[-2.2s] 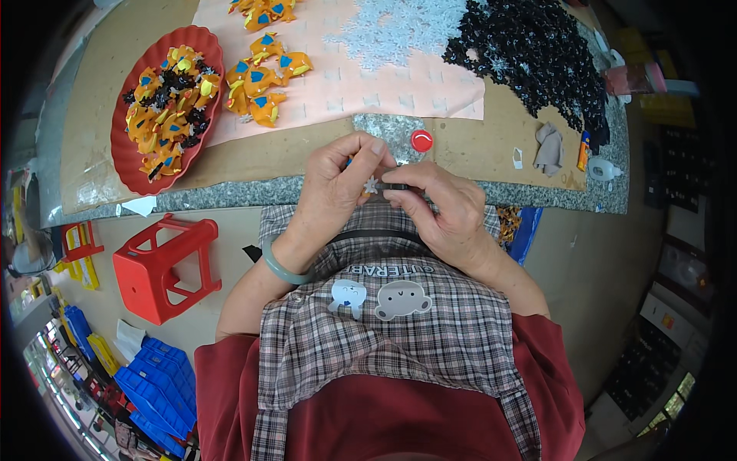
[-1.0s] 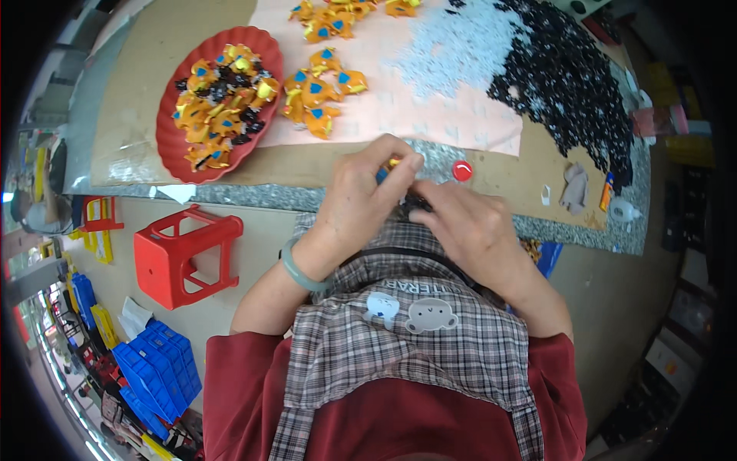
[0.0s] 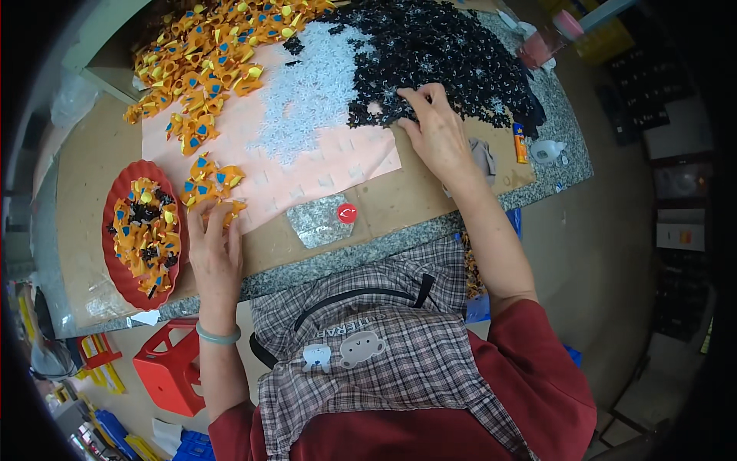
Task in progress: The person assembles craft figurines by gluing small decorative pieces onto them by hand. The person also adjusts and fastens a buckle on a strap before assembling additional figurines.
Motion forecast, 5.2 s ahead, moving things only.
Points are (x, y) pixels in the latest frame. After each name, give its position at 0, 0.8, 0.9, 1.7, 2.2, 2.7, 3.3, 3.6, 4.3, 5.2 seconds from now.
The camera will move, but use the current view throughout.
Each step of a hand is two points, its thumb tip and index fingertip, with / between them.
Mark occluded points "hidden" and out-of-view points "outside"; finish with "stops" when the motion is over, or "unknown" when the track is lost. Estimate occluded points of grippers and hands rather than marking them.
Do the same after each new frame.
orange dragon figurine: (230, 212) (217, 224) (217, 226) (279, 249) (329, 257) (311, 259) (301, 254) (309, 256) (311, 258) (312, 266)
black spiky plastic piece: hidden (407, 157) (409, 156) (419, 166) (344, 238) (373, 213) (373, 206) (365, 205) (369, 201) (332, 267)
left hand: (232, 221)/(226, 206) (220, 232)/(214, 223) (218, 235)/(210, 225) (282, 261)/(281, 214) (345, 254)/(351, 254) (302, 258)/(328, 237) (292, 262)/(314, 230) (299, 261)/(318, 232) (297, 247)/(323, 232) (302, 231)/(325, 240)
right hand: (411, 117)/(411, 99) (429, 147)/(422, 138) (429, 151)/(421, 142) (421, 169)/(417, 155) (360, 239)/(347, 236) (369, 218)/(362, 211) (371, 210)/(363, 201) (367, 209)/(358, 200) (369, 207)/(361, 197) (329, 278)/(323, 262)

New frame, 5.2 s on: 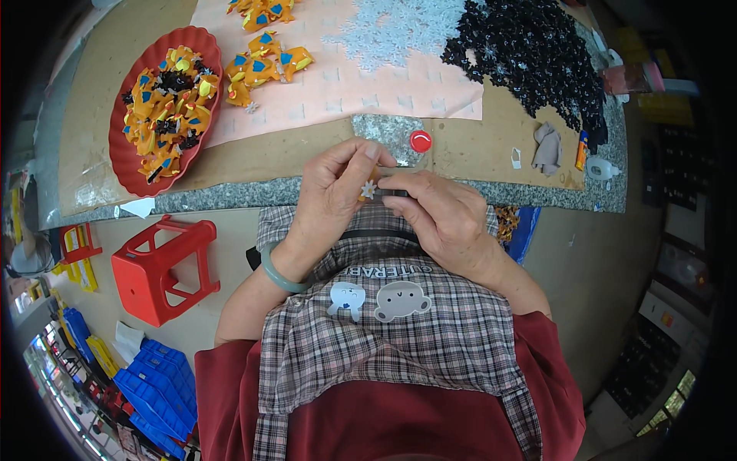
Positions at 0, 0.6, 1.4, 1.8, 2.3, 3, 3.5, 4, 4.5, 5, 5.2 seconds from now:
orange dragon figurine: (366, 186) (349, 169) (352, 175) (350, 172) (356, 172) (349, 186) (276, 168) (337, 216) (341, 208) (344, 209) (345, 212)
black spiky plastic piece: (393, 192) (387, 199) (381, 200) (379, 199) (401, 188) (383, 212) (385, 221) (387, 229) (377, 236) stops
left hand: (372, 142)/(390, 161) (373, 152)/(376, 165) (371, 154)/(374, 169) (372, 151)/(372, 165) (359, 182)/(377, 147) (384, 180)/(370, 179) (316, 166)/(315, 174) (354, 190)/(354, 205) (369, 192)/(365, 211) (374, 198)/(366, 212) (377, 200)/(366, 213)
right hand: (387, 203)/(390, 182) (390, 211)/(391, 194) (387, 211)/(388, 195) (388, 205)/(384, 185) (407, 190)/(390, 165) (387, 218)/(387, 203) (401, 240)/(400, 255) (381, 242)/(384, 230) (377, 248)/(384, 240) stops

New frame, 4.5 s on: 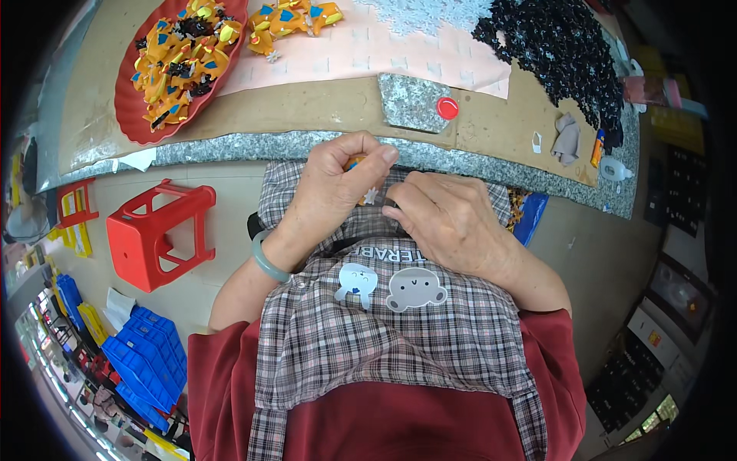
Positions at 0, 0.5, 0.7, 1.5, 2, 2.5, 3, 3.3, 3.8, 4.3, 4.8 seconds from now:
orange dragon figurine: (358, 167) (361, 169) (362, 172) (372, 181) (394, 162) (423, 150) (136, 66) (145, 88) stops
black spiky plastic piece: (391, 203) (390, 202) (391, 207) (401, 206) (416, 180) (429, 161) (331, 128) (247, 110) (118, 101) stops
orange dragon figurine: (260, 43) (260, 43) (260, 43) (260, 43) (260, 43) (260, 43) (260, 43) (276, 37) (305, 29) (333, 50) (374, 81)
black spiky plastic piece: hidden hidden hidden hidden hidden hidden hidden hidden (510, 57) (503, 75) (505, 81)
left hand: (391, 152)/(384, 172) (396, 159)/(385, 174) (398, 162)/(385, 175) (404, 169)/(392, 184) (413, 171)/(417, 150) (433, 164)/(444, 140) (150, 68)/(141, 38) (243, 69)/(265, 41) (303, 46)/(316, 25) (327, 53)/(336, 40) (377, 75)/(391, 70)
right hand: (394, 213)/(403, 203) (395, 217)/(406, 207) (395, 219)/(405, 209) (392, 228)/(406, 229) (432, 191)/(438, 163) (457, 174)/(474, 137) (476, 170)/(480, 146) (502, 152)/(504, 136) (516, 69)/(520, 59) (513, 75)/(513, 68) (505, 93)/(509, 71)

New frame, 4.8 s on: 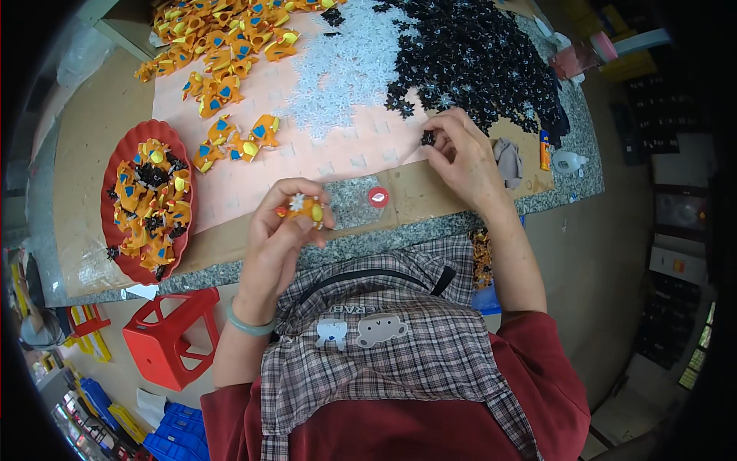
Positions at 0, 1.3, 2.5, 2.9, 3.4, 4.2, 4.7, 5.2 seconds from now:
orange dragon figurine: (303, 210) (333, 224) (330, 225) (320, 221) (316, 225) (334, 230) (336, 247) (327, 237)
black spiky plastic piece: (428, 138) (375, 203) (395, 196) (394, 193) (388, 194) (399, 194) (369, 243) (359, 249)
left hand: (304, 202)/(317, 186) (362, 223)/(353, 204) (328, 221)/(347, 204) (321, 220)/(334, 193) (312, 221)/(334, 193) (333, 212)/(355, 205) (336, 204)/(354, 222) (346, 209)/(356, 225)
right hand: (431, 150)/(428, 127) (382, 205)/(381, 187) (392, 200)/(385, 187) (395, 198)/(387, 186) (394, 198)/(386, 188) (399, 199)/(392, 188) (364, 249)/(362, 237) (359, 254)/(357, 241)

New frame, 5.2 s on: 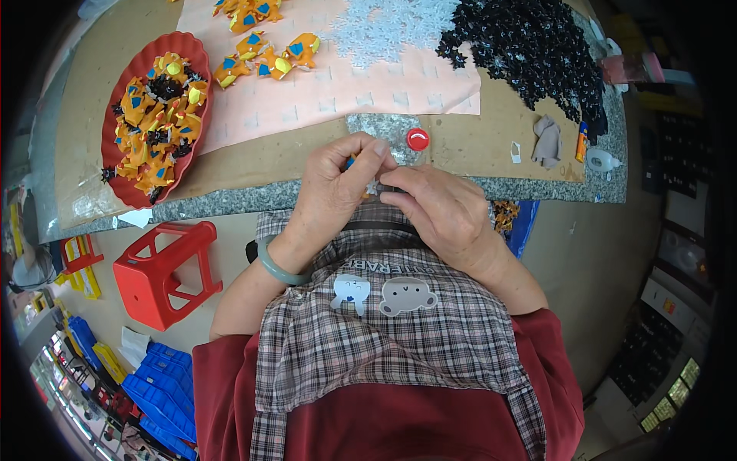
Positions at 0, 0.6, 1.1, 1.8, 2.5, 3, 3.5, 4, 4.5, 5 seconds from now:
orange dragon figurine: (303, 48) (303, 48) (303, 48) (303, 48) (295, 40) (305, 83) (336, 116) (353, 129) (344, 128) (336, 138)
black spiky plastic piece: hidden hidden hidden hidden (456, 74) (459, 73) (464, 81) (473, 98) (478, 105) (445, 136)
left hand: (381, 145)/(388, 165) (385, 150)/(385, 170) (375, 150)/(373, 163) (261, 58)/(272, 24) (298, 44)/(311, 21) (303, 87)/(300, 58) (317, 114)/(334, 78) (330, 128)/(355, 95) (348, 137)/(345, 111) (353, 153)/(359, 104)
right hand: (389, 196)/(391, 179) (389, 205)/(395, 186) (383, 201)/(383, 174) (447, 97)/(444, 84) (468, 86)/(470, 68) (459, 74)/(467, 63) (468, 83)/(463, 76) (473, 97)/(474, 88) (476, 110)/(475, 101) (444, 142)/(436, 127)

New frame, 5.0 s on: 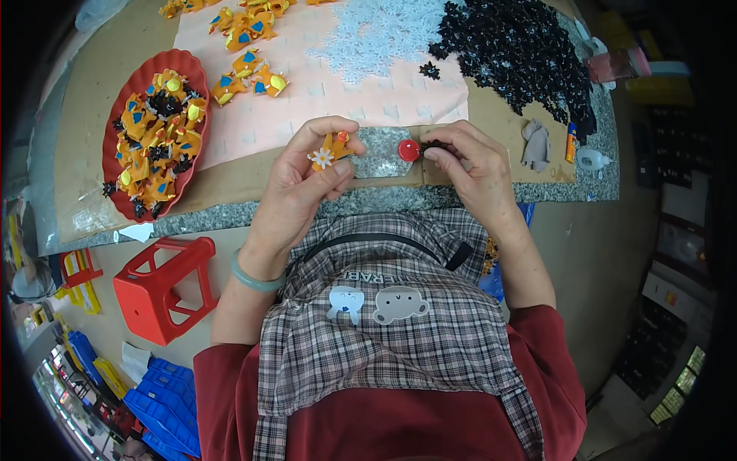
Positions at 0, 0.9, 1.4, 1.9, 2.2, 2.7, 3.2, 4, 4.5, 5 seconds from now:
orange dragon figurine: (330, 152) (346, 160) (360, 195) (357, 196) (347, 174) (350, 173) (189, 123) hidden hidden hidden
black spiky plastic piece: (435, 146) (442, 147) (405, 187) (387, 199) (382, 203) (375, 202) (229, 121) hidden hidden hidden
orange dragon figurine: (269, 83) (269, 83) (269, 83) (269, 83) (269, 83) (269, 83) (269, 83) (275, 83) (278, 83) (323, 135)
black spiky plastic piece: (430, 71) (430, 71) (430, 71) (430, 71) (430, 71) (430, 71) (430, 71) (431, 73) (445, 79) (451, 121)
left hand: (347, 166)/(352, 119) (343, 148)/(370, 133) (371, 147)/(378, 171) (376, 153)/(378, 179) (379, 159)/(370, 177) (376, 157)/(367, 176) (209, 127)/(209, 121) (282, 92)/(293, 62) (280, 99)/(286, 68) (324, 151)/(329, 108)
right hand: (434, 152)/(426, 138) (440, 149)/(433, 138) (394, 197)/(394, 177) (384, 207)/(382, 187) (386, 215)/(388, 196) (389, 212)/(385, 194) (406, 180)/(405, 152) (430, 76)/(436, 67) (447, 85)/(444, 76) (449, 123)/(444, 110)

